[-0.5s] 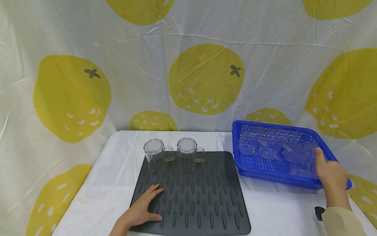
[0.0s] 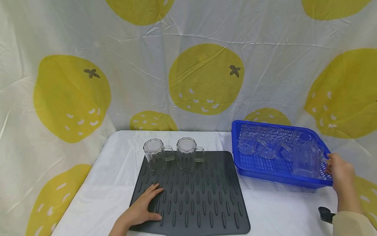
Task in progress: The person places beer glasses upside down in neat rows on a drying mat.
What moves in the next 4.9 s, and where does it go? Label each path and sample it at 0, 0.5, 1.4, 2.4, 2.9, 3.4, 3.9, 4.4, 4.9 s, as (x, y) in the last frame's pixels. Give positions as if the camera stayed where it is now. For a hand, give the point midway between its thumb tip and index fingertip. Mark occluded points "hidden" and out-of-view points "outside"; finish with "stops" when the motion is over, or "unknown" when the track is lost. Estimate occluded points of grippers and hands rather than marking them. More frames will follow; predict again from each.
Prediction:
clear glass beer mug: (305, 157) (309, 153) (292, 149) (252, 152) (232, 155) (219, 158) (209, 161) (202, 167) (201, 170)

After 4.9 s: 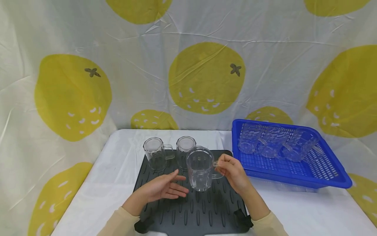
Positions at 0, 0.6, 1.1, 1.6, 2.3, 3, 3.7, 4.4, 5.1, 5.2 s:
clear glass beer mug: (200, 169) (196, 175) (193, 187) (197, 190) (197, 187) (194, 182) (196, 174) (202, 173) (211, 164) (211, 162)
left hand: (186, 177) (199, 177) (202, 176) (202, 178) (201, 176) (193, 170) (197, 170) (204, 169) (213, 161) (214, 159)
right hand: (225, 167) (218, 175) (216, 184) (220, 183) (214, 187) (223, 165) (217, 164) (220, 169) (227, 161) (227, 160)

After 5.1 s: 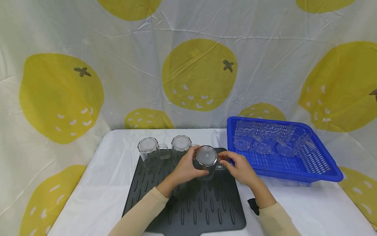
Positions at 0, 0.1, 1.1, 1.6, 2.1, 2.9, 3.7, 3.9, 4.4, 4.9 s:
left hand: (209, 160) (210, 158) (213, 153) (212, 150) (205, 151) (164, 196) (154, 205) (154, 207) stops
right hand: (223, 160) (223, 158) (225, 153) (226, 151) (233, 146) (255, 138) (263, 134) (264, 135) (262, 137) (259, 136)

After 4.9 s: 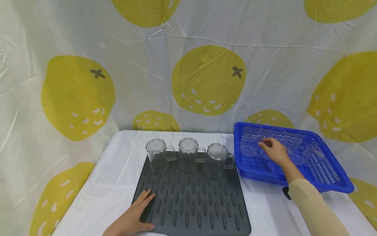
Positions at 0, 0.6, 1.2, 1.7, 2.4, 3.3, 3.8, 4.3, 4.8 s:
clear glass beer mug: (251, 142) (251, 142) (251, 142) (253, 143) (257, 141) (260, 134) (256, 134) (251, 134) (241, 143)
right hand: (266, 142) (265, 144) (264, 144) (266, 143) (271, 141) (276, 137) (275, 139) (270, 140) (262, 149)

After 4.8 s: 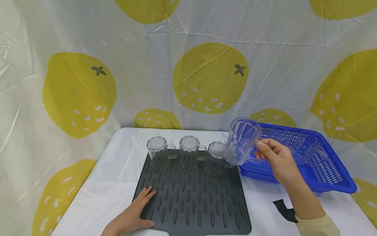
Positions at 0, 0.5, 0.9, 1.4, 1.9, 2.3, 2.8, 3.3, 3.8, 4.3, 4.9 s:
clear glass beer mug: (242, 142) (227, 150) (214, 154) (202, 160) (194, 167) (191, 171) (194, 168) (193, 171) (186, 179) (185, 194) (184, 200)
right hand: (263, 148) (250, 156) (237, 161) (224, 165) (215, 169) (211, 172) (213, 171) (212, 174) (208, 185) (207, 202) (206, 214)

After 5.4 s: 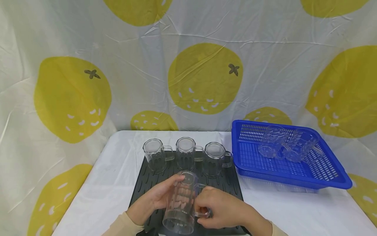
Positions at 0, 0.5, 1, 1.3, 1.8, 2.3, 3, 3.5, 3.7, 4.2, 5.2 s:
clear glass beer mug: (181, 203) (178, 199) (181, 188) (183, 183) (185, 183) (185, 183) (164, 191) (149, 190) (148, 190) stops
left hand: (191, 183) (186, 180) (184, 170) (186, 172) (189, 177) (189, 178) (168, 185) (152, 184) (150, 183) (149, 183) (147, 186)
right hand: (204, 220) (204, 200) (209, 171) (208, 171) (206, 172) (203, 181) (181, 188) (165, 188) (163, 187) stops

